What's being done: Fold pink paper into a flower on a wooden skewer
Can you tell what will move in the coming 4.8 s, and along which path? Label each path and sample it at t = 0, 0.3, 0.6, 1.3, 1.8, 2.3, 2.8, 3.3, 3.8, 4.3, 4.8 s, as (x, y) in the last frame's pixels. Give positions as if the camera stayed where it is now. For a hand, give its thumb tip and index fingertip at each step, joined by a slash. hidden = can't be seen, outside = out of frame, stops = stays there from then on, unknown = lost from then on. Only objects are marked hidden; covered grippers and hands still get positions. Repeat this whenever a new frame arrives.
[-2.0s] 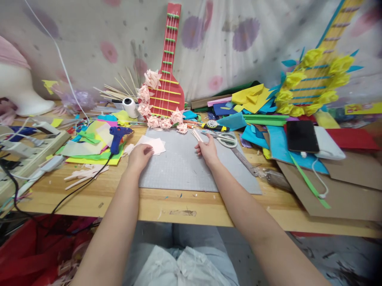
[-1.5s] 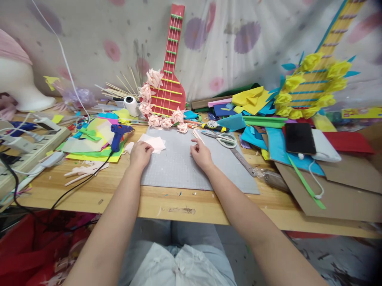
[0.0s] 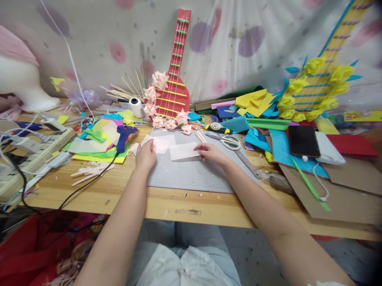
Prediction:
left hand: (151, 151)/(154, 140) (151, 151)/(154, 139) (168, 158)/(178, 147) (177, 158)/(177, 159) (174, 154)/(173, 146) (172, 152)/(167, 142) (171, 151)/(167, 141) (173, 151)/(174, 151) (183, 154)/(175, 151) (171, 154)/(173, 149) (178, 153)/(177, 145)
right hand: (199, 153)/(194, 151) (200, 158)/(193, 154) (205, 154)/(196, 150) (196, 155)/(195, 153) (195, 154)/(196, 156) (196, 153)/(196, 149) (195, 152)/(198, 148) (195, 151)/(195, 149) (185, 154)/(194, 149) (198, 154)/(197, 148) (199, 154)/(197, 148)

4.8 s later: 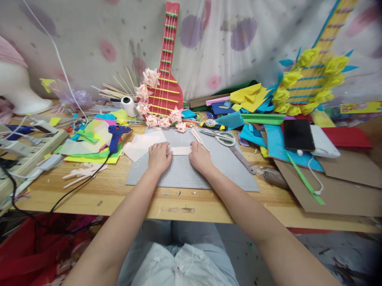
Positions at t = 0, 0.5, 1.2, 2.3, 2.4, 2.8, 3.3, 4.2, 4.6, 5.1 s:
pale pink paper strip: (180, 150) (180, 151) (178, 149) (180, 157) (181, 158) (180, 162) (181, 160) (180, 147) stops
left hand: (172, 152)/(171, 144) (172, 152)/(172, 145) (167, 149)/(168, 143) (173, 147)/(169, 139) (174, 148)/(170, 140) (176, 156)/(173, 141) (178, 156)/(175, 143) (173, 149)/(172, 135) (173, 160)/(174, 159) (176, 157)/(173, 159)
right hand: (193, 152)/(191, 146) (193, 152)/(191, 146) (190, 150)/(191, 139) (186, 151)/(178, 146) (186, 153)/(177, 146) (183, 156)/(174, 149) (183, 154)/(179, 154) (184, 157)/(178, 157) (180, 158)/(180, 157) (181, 156)/(183, 157)

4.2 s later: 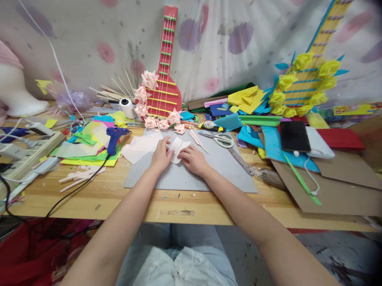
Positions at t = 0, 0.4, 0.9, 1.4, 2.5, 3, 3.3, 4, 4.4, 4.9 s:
pale pink paper strip: (178, 149) (178, 149) (177, 149) (178, 149) (178, 149) (177, 150) (177, 150) (175, 145) (171, 146) (173, 150)
left hand: (172, 151)/(170, 137) (171, 162)/(173, 161) (174, 159)/(172, 161) (175, 158)/(171, 161) (175, 159)/(176, 158) (166, 156)/(171, 147) (172, 151)/(172, 145) (171, 155)/(173, 148) (170, 159)/(171, 149) (172, 160)/(172, 159)
right hand: (182, 159)/(176, 159) (178, 160)/(178, 159) (180, 158)/(182, 159) (180, 158)/(182, 159) (183, 157)/(181, 155) (185, 156)/(182, 153) (182, 158)/(182, 154) (187, 154)/(183, 151) (186, 156)/(181, 153) (183, 158)/(177, 154)

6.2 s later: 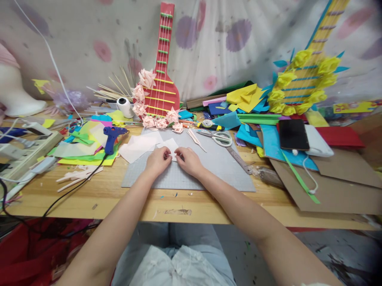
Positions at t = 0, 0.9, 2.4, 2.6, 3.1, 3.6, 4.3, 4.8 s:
pale pink paper strip: (170, 147) (170, 147) (173, 151) (174, 149) (178, 151) (179, 151) (176, 145) (177, 148)
left hand: (171, 157)/(170, 155) (167, 157)/(171, 156) (162, 155)/(170, 150) (170, 154)/(172, 151) (170, 151)/(177, 147) (175, 149)/(174, 142) (175, 147)/(176, 146) (166, 158)/(171, 155)
right hand: (178, 157)/(174, 154) (177, 159)/(172, 156) (186, 152)/(182, 147) (191, 149)/(189, 144) (204, 142)/(203, 138) (198, 145)/(196, 140) (182, 158)/(175, 154) (181, 158)/(180, 158)

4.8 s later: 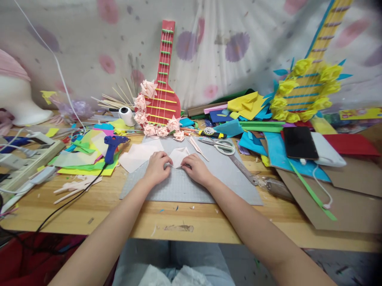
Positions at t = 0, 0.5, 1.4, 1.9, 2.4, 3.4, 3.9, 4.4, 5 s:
left hand: (167, 167)/(172, 164) (171, 167)/(173, 166) (175, 163)/(175, 163) (176, 164)/(175, 163) (164, 164)/(170, 154) (171, 166)/(178, 158) (174, 163)/(177, 163) (175, 159)/(174, 161) (175, 159)/(174, 160)
right hand: (183, 167)/(181, 167) (179, 161)/(181, 163) (179, 161)/(180, 159) (184, 163)/(181, 161) (189, 162)/(183, 159) (186, 163)/(182, 162) (188, 163)/(182, 158) (179, 162)/(180, 157) (181, 161)/(179, 160)

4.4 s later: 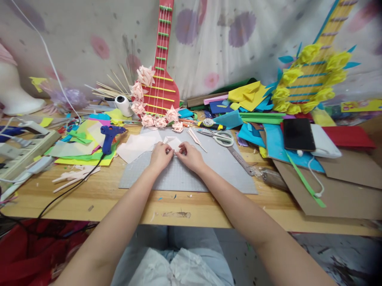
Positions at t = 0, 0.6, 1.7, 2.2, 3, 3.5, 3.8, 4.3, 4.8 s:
left hand: (173, 150)/(172, 152) (173, 150)/(172, 152) (172, 150)/(172, 150) (173, 151)/(173, 149) (175, 153)/(174, 152) (167, 153)/(171, 149) (156, 150)/(164, 143) (163, 146)/(169, 145) (170, 149)/(172, 149)
right hand: (176, 153)/(178, 148) (179, 152)/(177, 151) (179, 151)/(178, 151) (177, 153)/(178, 151) (178, 152)/(177, 150) (180, 153)/(178, 151) (179, 152)/(177, 151) (186, 151)/(183, 147) (187, 153)/(182, 146)

